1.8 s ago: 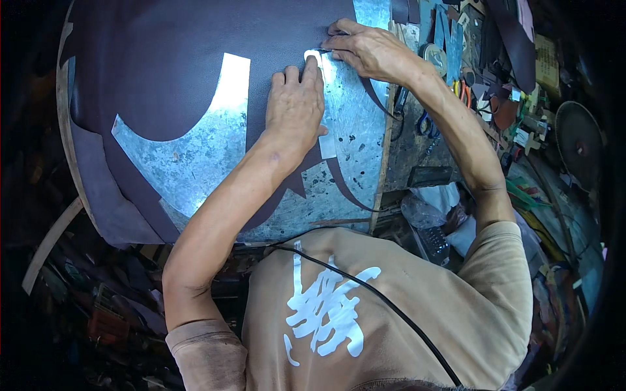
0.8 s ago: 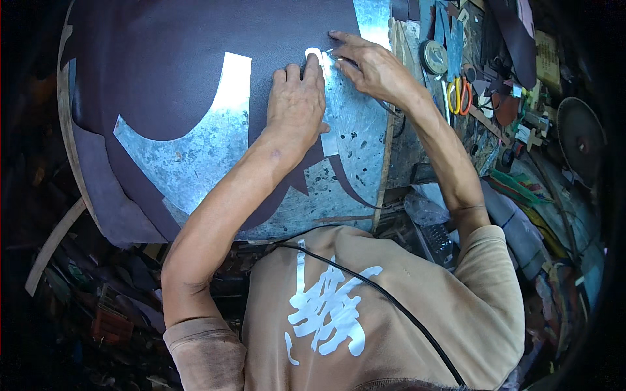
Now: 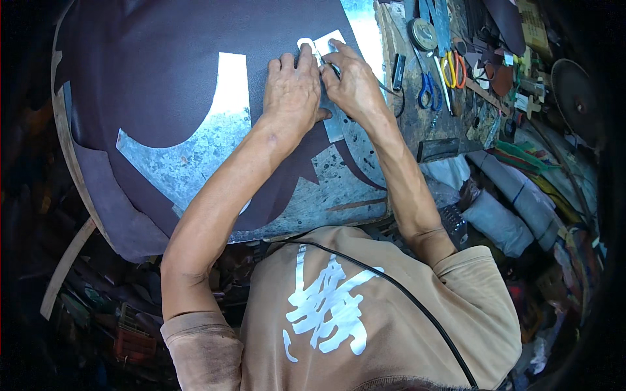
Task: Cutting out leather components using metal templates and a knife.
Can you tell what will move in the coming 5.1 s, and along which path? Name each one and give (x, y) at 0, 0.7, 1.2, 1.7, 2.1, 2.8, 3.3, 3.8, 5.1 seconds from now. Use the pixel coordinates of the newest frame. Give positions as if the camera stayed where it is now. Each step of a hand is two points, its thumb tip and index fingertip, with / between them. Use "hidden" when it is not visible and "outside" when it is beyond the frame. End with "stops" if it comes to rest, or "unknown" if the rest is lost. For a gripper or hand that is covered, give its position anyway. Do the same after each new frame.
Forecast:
brass-collared cutting knife: (330, 65) (362, 120) (346, 142) (345, 139) (355, 135) (363, 199) (349, 113) (407, 48) (374, 136)
narrow metal strip template: (324, 93) (324, 93) (324, 93) (324, 93) (324, 93) (324, 93) (322, 82) outside hidden
curved leather offcut strip: (354, 168) (354, 168) (354, 168) (354, 168) (354, 168) (346, 189) (349, 193) stops
left hand: (319, 114)/(308, 61) (323, 121)/(313, 88) (325, 125)/(315, 85) (327, 118)/(316, 83) (324, 130)/(316, 81) (319, 117)/(313, 77) (325, 129)/(317, 93) (326, 131)/(313, 97) (323, 223)/(328, 199)
right hand: (328, 67)/(327, 56) (358, 125)/(358, 109) (358, 148)/(348, 137) (359, 140)/(348, 133) (368, 135)/(357, 128) (357, 211)/(349, 200) (336, 119)/(346, 112) (414, 56)/(420, 52) (358, 133)/(356, 117)

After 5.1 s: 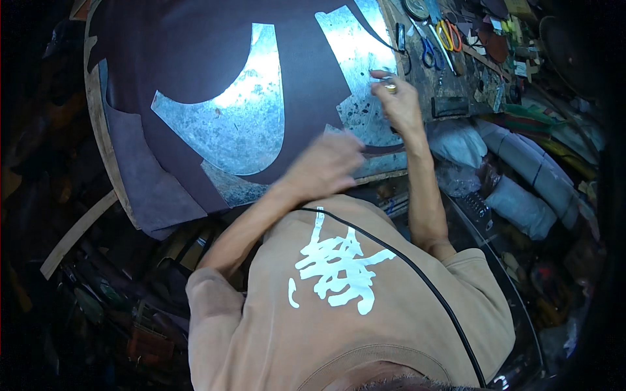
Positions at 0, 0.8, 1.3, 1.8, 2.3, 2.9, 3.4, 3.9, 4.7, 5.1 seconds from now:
brass-collared cutting knife: (390, 89) (344, 39) (346, 43) (346, 45) hidden hidden (338, 41) stops
large curved metal template: (238, 125) (270, 128) (274, 128) (271, 129) stops
left hand: (352, 177)/(355, 152) (249, 131)/(212, 111) (236, 127)/(198, 108) unknown
right hand: (375, 85)/(372, 76) (332, 48)/(334, 26) (333, 48)/(337, 31) (334, 49)/(333, 32) (333, 48)/(333, 39) (334, 46)/(331, 30) (328, 51)/(327, 35) (332, 42)/(331, 25) (331, 49)/(332, 32) (334, 48)/(335, 31)

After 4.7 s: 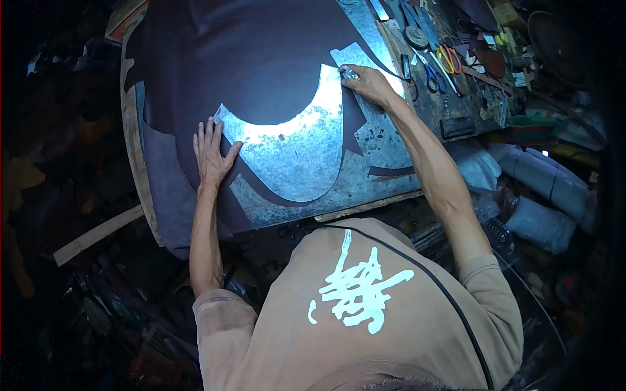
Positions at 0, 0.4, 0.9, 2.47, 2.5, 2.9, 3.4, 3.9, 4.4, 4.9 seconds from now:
brass-collared cutting knife: (351, 74) (355, 75) (296, 136) (234, 125) (234, 125) (247, 147) (273, 181) (292, 197) (307, 201) (328, 195)
left hand: (240, 143)/(219, 119) (243, 142)/(224, 118) (248, 130)/(242, 118) (268, 96)/(259, 94) (268, 96)/(259, 95) (257, 119)/(249, 114) (255, 137)/(250, 112) (267, 146)/(260, 134) (296, 175)/(279, 133) (295, 173)/(277, 133)
right hand: (345, 83)/(345, 68) (348, 82)/(348, 68) (298, 142)/(289, 126) (231, 128)/(230, 119) (231, 129)/(230, 119) (248, 154)/(252, 147) (274, 185)/(275, 176) (294, 201)/(293, 192) (309, 203)/(305, 196) (333, 196)/(326, 189)

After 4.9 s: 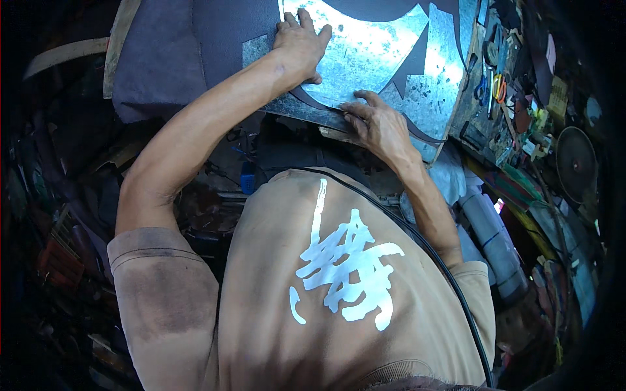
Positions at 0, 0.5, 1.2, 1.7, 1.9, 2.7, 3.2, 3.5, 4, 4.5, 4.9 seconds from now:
brass-collared cutting knife: (347, 112) (360, 109) (355, 89) (361, 106) (388, 72) outside outside outside outside outside outside
left hand: (316, 72)/(327, 24) (313, 74)/(324, 24) (301, 77)/(313, 30) (314, 72)/(325, 27) (314, 58)/(315, 36) (311, 43)/outside (308, 44)/outside (309, 44)/outside (307, 45)/outside (305, 33)/outside (305, 35)/outside
right hand: (353, 117)/(347, 106) (369, 112)/(360, 103) (352, 109)/(348, 103) (374, 110)/(367, 104) (384, 73)/(375, 62) outside outside outside outside outside outside

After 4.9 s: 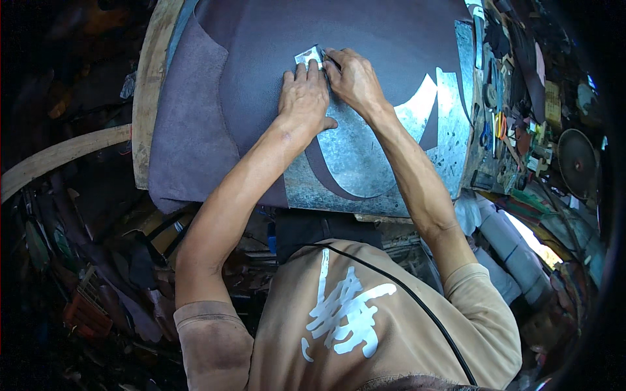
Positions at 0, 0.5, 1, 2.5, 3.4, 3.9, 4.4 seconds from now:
brass-collared cutting knife: (331, 61) (332, 66) (355, 99) (416, 91) (430, 65) (448, 73) (434, 89)
left hand: (330, 123)/(317, 72) (331, 125)/(318, 73) (327, 124)/(316, 72) (317, 131)/(305, 77) (309, 135)/(299, 79) (352, 123)/(354, 75) (405, 121)/(417, 90)
right hand: (330, 63)/(330, 52) (331, 66)/(331, 57) (351, 100)/(349, 90) (423, 89)/(415, 89) (437, 64)/(433, 64) (448, 75)/(442, 67) (435, 89)/(431, 81)

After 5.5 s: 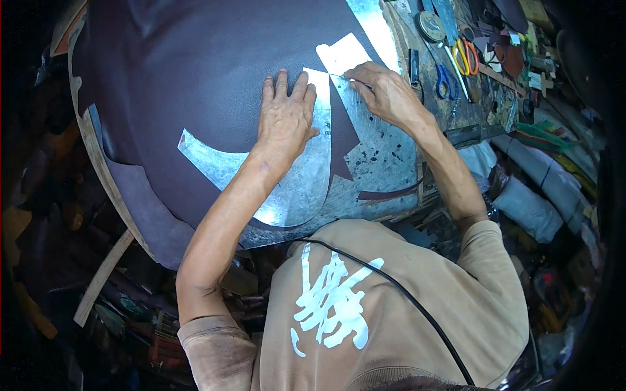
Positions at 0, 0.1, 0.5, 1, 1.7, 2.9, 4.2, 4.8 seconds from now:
brass-collared cutting knife: (356, 82) (357, 82) (340, 94) (341, 94) (338, 165) (326, 222) (410, 130) (409, 152)
triangular leather offcut: (342, 137) (342, 137) (342, 137) (342, 137) (342, 137) (342, 137) (399, 123) hidden
left hand: (313, 127)/(310, 86) (313, 127)/(312, 87) (316, 133)/(322, 89) (320, 139)/(325, 86) (319, 133)/(321, 84) (324, 160)/(320, 105) (313, 164)/(317, 144) (324, 185)/(324, 167)
right hand: (357, 81)/(351, 73) (358, 83)/(352, 74) (338, 98)/(344, 82) (337, 94)/(342, 81) (337, 169)/(342, 156) (322, 223)/(328, 214) (398, 127)/(403, 114) (398, 145)/(391, 126)

